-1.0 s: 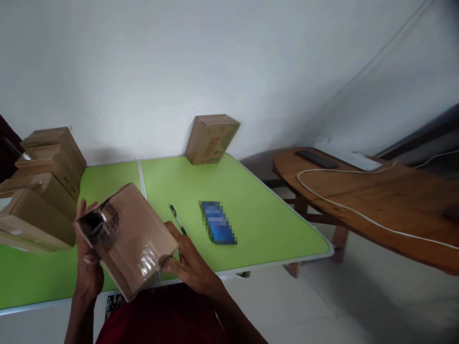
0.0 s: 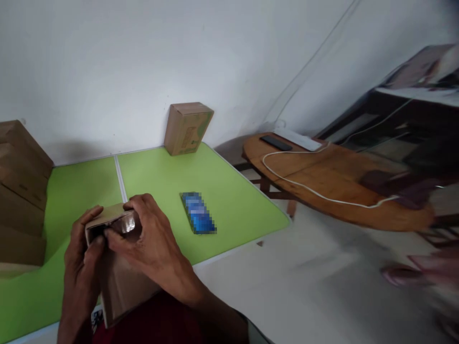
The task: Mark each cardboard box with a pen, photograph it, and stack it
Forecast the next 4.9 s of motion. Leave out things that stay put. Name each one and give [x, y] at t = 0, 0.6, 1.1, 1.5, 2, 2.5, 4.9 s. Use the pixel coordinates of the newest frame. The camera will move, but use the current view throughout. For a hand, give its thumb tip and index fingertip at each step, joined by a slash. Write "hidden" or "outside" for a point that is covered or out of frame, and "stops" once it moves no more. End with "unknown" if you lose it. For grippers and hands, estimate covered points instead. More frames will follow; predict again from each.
taped cardboard box: [123, 268] [121, 254] [121, 251] [127, 259] [133, 262] [121, 257] [116, 263]
black and clear pen: hidden [166, 217] [179, 203] [151, 246] [173, 233] [180, 170] hidden
smartphone: [198, 212] [198, 212] [198, 212] [198, 212] [198, 212] hidden [176, 221]
left hand: [101, 234]/[100, 212] [106, 233]/[92, 205] [103, 232]/[92, 206] [111, 242]/[96, 207] [116, 246]/[99, 211] [104, 238]/[88, 209] [95, 246]/[83, 214]
right hand: [107, 232]/[120, 215] [156, 204]/[161, 203] [166, 210]/[167, 216] [110, 253]/[105, 249] [134, 238]/[133, 242] [165, 185]/[167, 191] [198, 212]/[173, 216]

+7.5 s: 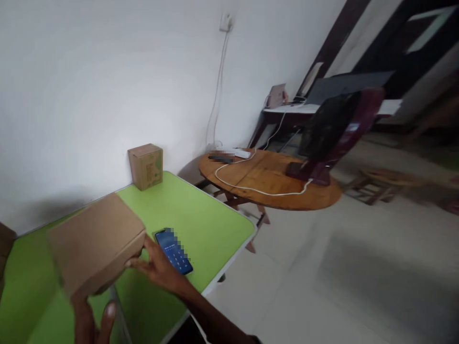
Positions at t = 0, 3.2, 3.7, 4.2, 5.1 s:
taped cardboard box: [97, 247] [156, 184] stops
narrow cardboard box with white label: hidden [81, 334] outside outside outside
black and clear pen: hidden [139, 280] [139, 280] [139, 280] [140, 261]
right hand: [125, 262]/[126, 232] outside/[97, 309] [122, 280]/[104, 295] [102, 324]/[108, 281] [143, 279]/[142, 268]

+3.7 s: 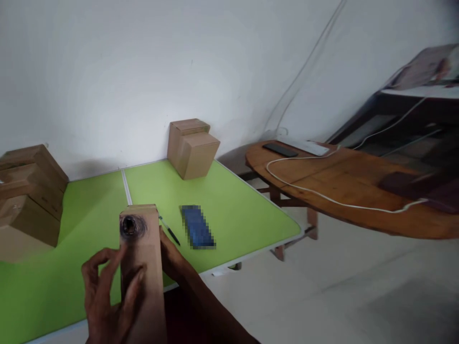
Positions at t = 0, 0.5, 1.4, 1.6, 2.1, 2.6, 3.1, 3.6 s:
narrow cardboard box with white label: [142, 272] [146, 279] [137, 275] [141, 276] [148, 282] [146, 283] [137, 276] [135, 271]
black and clear pen: [169, 230] [169, 230] [165, 219] [165, 220] [176, 250] [177, 250] [158, 208] [160, 225]
left hand: [135, 270]/[120, 245] [137, 252]/[121, 226] [120, 245]/[111, 228] [135, 254]/[115, 231] [142, 266]/[120, 236] [137, 266]/[117, 238] [128, 258]/[112, 238] [129, 256]/[115, 237]
right hand: [153, 224]/[135, 231] [138, 243]/[139, 223] [165, 233]/[165, 226] [172, 231]/[169, 229] [145, 255]/[142, 255] [148, 259]/[148, 264] [160, 221]/[161, 222] [186, 230]/[200, 223]

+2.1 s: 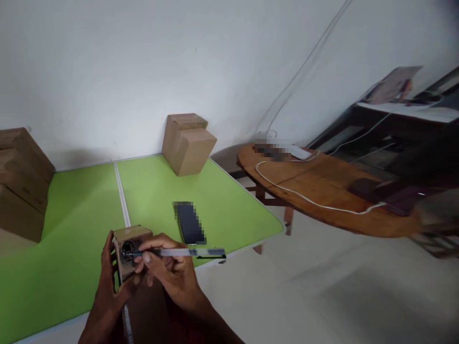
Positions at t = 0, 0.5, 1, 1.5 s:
narrow cardboard box with white label: [140, 282] [137, 283] [129, 275] [126, 270]
black and clear pen: [176, 252] [176, 252] [152, 204] [154, 222]
left hand: [134, 266]/[110, 233] [129, 266]/[107, 235] [120, 257]/[102, 235] [121, 255]/[105, 233]
right hand: [140, 257]/[135, 254] [142, 260]/[142, 264] [153, 217]/[154, 218] [178, 227]/[192, 219]

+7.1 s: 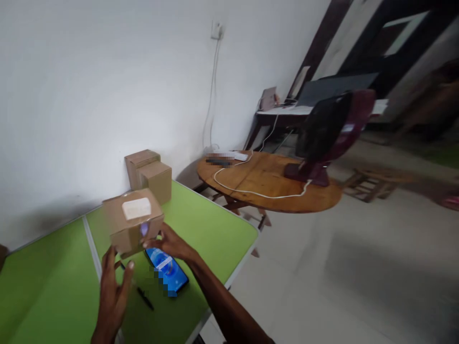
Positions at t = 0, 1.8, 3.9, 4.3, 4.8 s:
narrow cardboard box with white label: [133, 222] [165, 198] stops
left hand: [128, 261]/[117, 246] outside outside outside outside

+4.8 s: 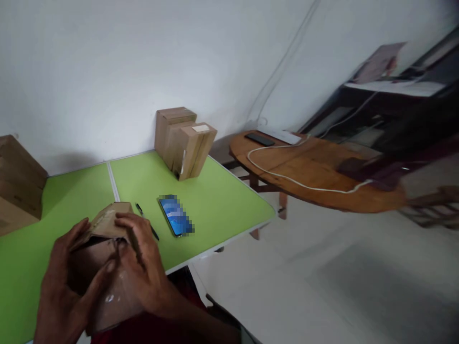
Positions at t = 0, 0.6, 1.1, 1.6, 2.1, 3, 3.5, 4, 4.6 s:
cardboard box with torn flap: [111, 268] [103, 261] [111, 263] [112, 264] [112, 262] [110, 259] [109, 263] [98, 274] [108, 265]
black and clear pen: [147, 221] [145, 215] [185, 208] [156, 230] [178, 193] [139, 227] stops
smartphone: [176, 215] [176, 215] [176, 215] [176, 215] [174, 214] [172, 211] [173, 226] [130, 286] [165, 225]
left hand: [105, 253]/[87, 227] [102, 239]/[84, 227] [87, 234]/[88, 223] [91, 235]/[94, 224] [90, 236]/[92, 225] [86, 237]/[86, 227] [87, 238]/[90, 228] [85, 248]/[88, 236] [86, 243]/[87, 231]
right hand: [120, 244]/[114, 220] [142, 222]/[145, 214] [155, 206]/[151, 211] [120, 229]/[114, 229] [149, 203]/[148, 210] [167, 230]/[179, 216] [176, 250]/[169, 231] outside/[123, 258] [160, 236]/[157, 220]

